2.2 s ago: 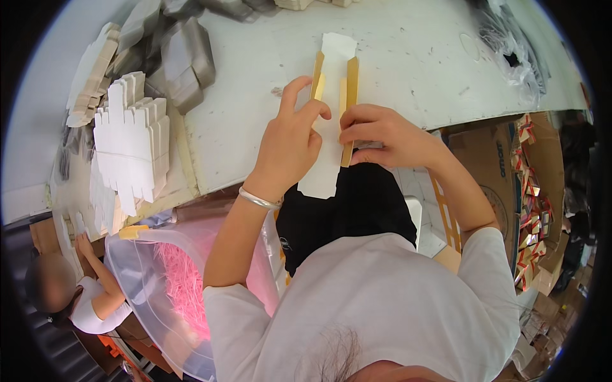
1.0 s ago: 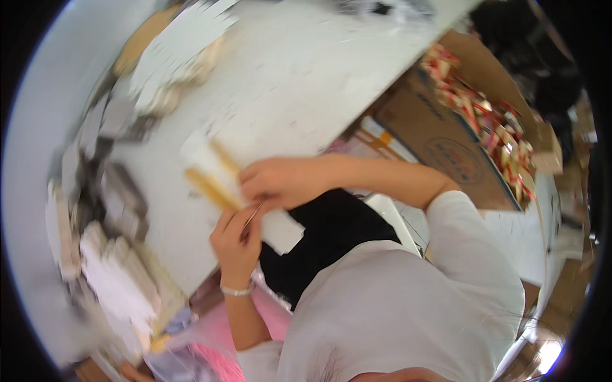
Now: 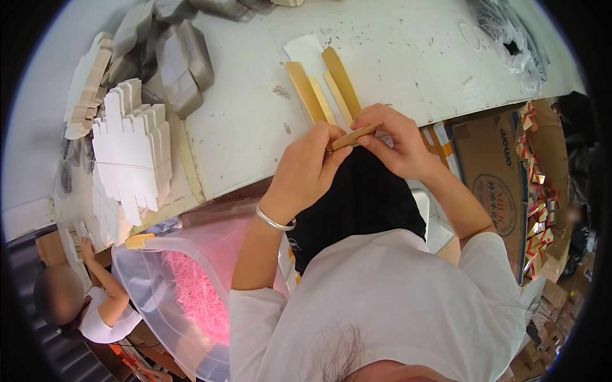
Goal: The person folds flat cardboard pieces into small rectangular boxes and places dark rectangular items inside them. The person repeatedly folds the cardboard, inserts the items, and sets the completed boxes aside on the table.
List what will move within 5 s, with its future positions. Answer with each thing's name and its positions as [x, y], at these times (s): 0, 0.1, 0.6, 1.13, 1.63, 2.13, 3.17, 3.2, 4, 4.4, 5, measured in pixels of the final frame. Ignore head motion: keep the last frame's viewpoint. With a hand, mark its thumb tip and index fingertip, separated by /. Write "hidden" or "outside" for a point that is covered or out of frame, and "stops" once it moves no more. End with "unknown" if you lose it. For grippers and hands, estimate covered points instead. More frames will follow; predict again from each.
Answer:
gold and white cardboard box: [328, 103] [329, 101] [330, 100] [332, 97] [337, 97] [342, 110] [326, 108] [326, 108] [323, 108] [324, 105] [323, 99]
left hand: [349, 149]/[334, 143] [348, 145]/[336, 139] [343, 146]/[335, 145] [344, 147]/[343, 141] [341, 147]/[339, 146] [334, 152]/[328, 137] [347, 158]/[342, 141] [350, 156]/[346, 139] [347, 154]/[344, 148] [341, 146]/[329, 115] [341, 146]/[334, 142]
right hand: [359, 138]/[360, 130] [359, 139]/[359, 129] [358, 141]/[364, 137] [353, 144]/[359, 134] [364, 150]/[360, 146] [368, 137]/[361, 131] [360, 150]/[366, 143] [360, 150]/[367, 143] [373, 156]/[370, 151] [356, 141]/[357, 121] [357, 147]/[350, 137]

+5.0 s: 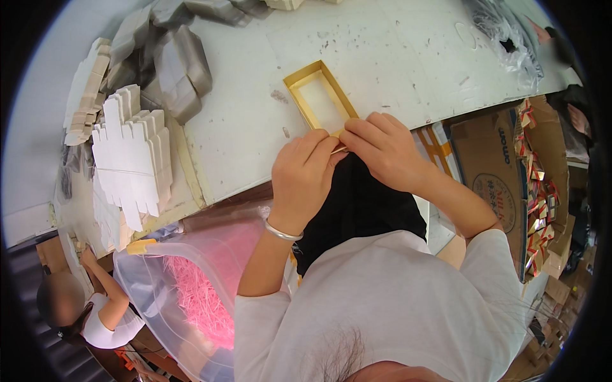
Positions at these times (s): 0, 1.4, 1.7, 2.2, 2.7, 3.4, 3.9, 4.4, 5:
gold and white cardboard box: [321, 102] [424, 34] [432, 9] [432, 6] [432, 6] [388, 42] stops
gold and white cardboard box: hidden outside outside outside [322, 1] [305, 61] [316, 28] stops
clear plastic bag: [505, 43] [505, 43] [505, 43] [505, 43] [505, 43] [505, 43] [501, 26] [504, 30] [512, 69]
long stack of dark brown trays: hidden [491, 21] [491, 21] [491, 21] [491, 21] [491, 21] [491, 21] [491, 21] [510, 49]
left hand: [340, 149]/[333, 145] [367, 119]/[361, 94] [277, 107]/[265, 92] [196, 119]/[187, 109] [284, 103]/[268, 68] [253, 121]/[286, 78] [369, 69]/[384, 38] [457, 2]/[440, 4] outside
right hand: [356, 149]/[349, 140] [454, 78]/[452, 67] [450, 8]/outside [321, 3]/outside [318, 65]/[301, 40] [415, 72]/[409, 66] [502, 61]/[504, 55] [506, 28]/[506, 33] [525, 111]/[521, 101]

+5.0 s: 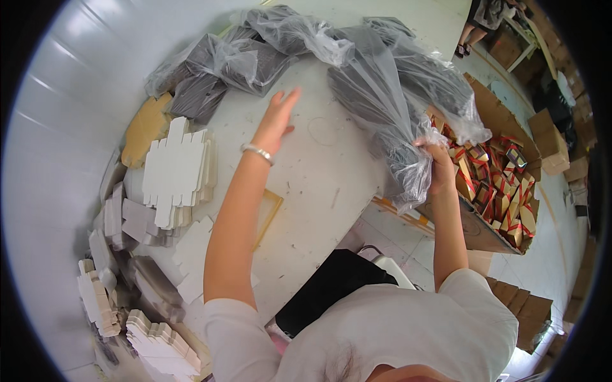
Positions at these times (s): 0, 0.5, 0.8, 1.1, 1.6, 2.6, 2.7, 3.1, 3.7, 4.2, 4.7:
gold and white cardboard box: [267, 216] [267, 216] [267, 216] [267, 216] [267, 216] [267, 216] [267, 216] [267, 216] [282, 228] [289, 266] [292, 289]
clear plastic bag: [384, 117] [383, 96] [395, 108] [387, 106] [379, 99] [215, 77] [179, 88] [95, 178] [114, 202] stops
clear plastic bag of dark trays: [287, 34] [287, 34] [287, 34] [287, 40] [263, 27] [234, 64] [229, 71] stops
long stack of dark brown trays: [368, 103] [376, 87] [402, 100] [394, 96] [377, 89] [292, 94] [283, 100] [274, 103] [260, 132] stops
short stack of dark brown trays: hidden hidden hidden hidden hidden [214, 95] [175, 101] [182, 157] stops
dark brown plastic tray insert: hidden hidden hidden hidden hidden hidden hidden hidden [314, 60] [258, 306] [273, 303]
left hand: [297, 87]/[278, 92] [358, 78]/[337, 59] [359, 119]/[354, 94] [354, 69]/[347, 45] [304, 43]/[297, 30] outside/[104, 9] unknown
right hand: [422, 142]/[412, 137] [407, 115]/[413, 114] [431, 126]/[430, 107] [427, 119]/[431, 106] [423, 114]/[428, 94] [331, 77]/[329, 72] [315, 95]/[320, 73] [317, 85]/[320, 87] [329, 56]/[325, 63] [273, 211]/[276, 208] [331, 259]/[299, 222]

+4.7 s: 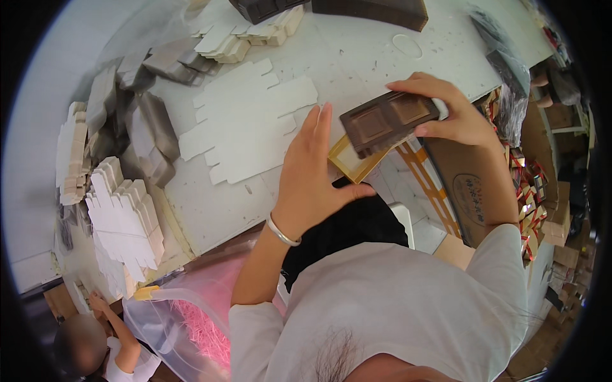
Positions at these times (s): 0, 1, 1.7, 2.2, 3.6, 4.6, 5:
gold and white cardboard box: [360, 158] [343, 158] [472, 44] [465, 50] stops
gold and white cardboard box: [247, 119] [247, 119] [252, 125] [280, 151] [302, 178] [297, 160] [295, 159]
dark brown plastic tray insert: [389, 121] [345, 145] [477, 41] [471, 45] stops
left hand: [364, 178]/[328, 105] [335, 172]/[326, 123] [292, 175]/[268, 151] [303, 195]/[291, 187] [272, 177]/[277, 158] [295, 175]/[293, 166] [300, 185]/[290, 163]
right hand: [414, 141]/[391, 90] [375, 144]/[367, 124] [478, 50]/[483, 36] [341, 171]/[332, 165] [351, 183]/[333, 152] [325, 177]/[322, 171] [315, 164]/[304, 165]

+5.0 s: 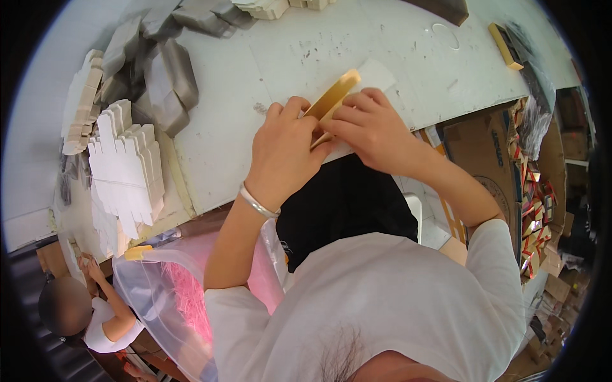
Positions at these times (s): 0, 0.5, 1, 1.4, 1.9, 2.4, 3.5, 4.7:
gold and white cardboard box: [327, 119] [342, 111] [340, 107] [339, 94] [335, 90] [336, 91] [321, 118] [319, 121]
left hand: [325, 151]/[318, 126] [334, 158]/[337, 136] [351, 144]/[347, 138] [363, 149]/[351, 135] [345, 127]/[328, 97] [343, 135]/[340, 135] [326, 163]/[322, 147] [347, 157]/[342, 153]
right hand: [345, 131]/[335, 129] [378, 139]/[373, 131] [367, 146]/[349, 125] [371, 150]/[363, 136] [361, 131]/[360, 111] [366, 139]/[356, 132] [394, 119]/[364, 103] [319, 88]/[312, 85]

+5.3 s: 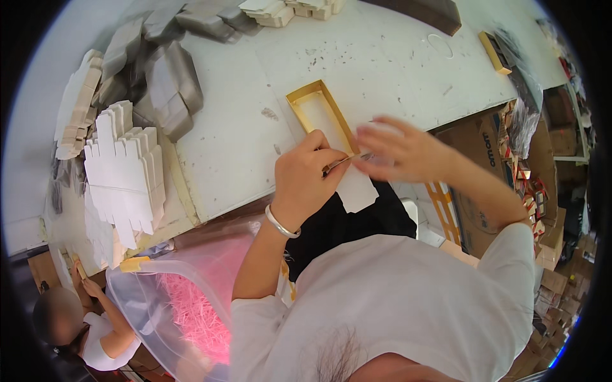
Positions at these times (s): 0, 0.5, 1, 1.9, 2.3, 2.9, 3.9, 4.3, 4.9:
gold and white cardboard box: [323, 122] [320, 119] [319, 119] [320, 119] [320, 119] [320, 119] [343, 126] [338, 133] [327, 142]
short stack of dark brown trays: hidden hidden outside outside outside [267, 43] [265, 37] stops
dark brown plastic tray insert: hidden hidden hidden hidden hidden hidden [340, 99] [326, 113] [323, 127]
left hand: [344, 163]/[340, 157] [337, 159]/[330, 129] [336, 165]/[329, 162] [298, 84]/[277, 63] outside [285, 71]/[239, 45] [337, 145]/[300, 85] [320, 163]/[293, 107] [302, 162]/[299, 120]
right hand: [375, 154]/[357, 152] [351, 151]/[349, 138] [351, 162]/[349, 158] outside outside [311, 38]/[307, 28] [376, 116]/[345, 72] [356, 114]/[326, 89] [369, 143]/[346, 119]

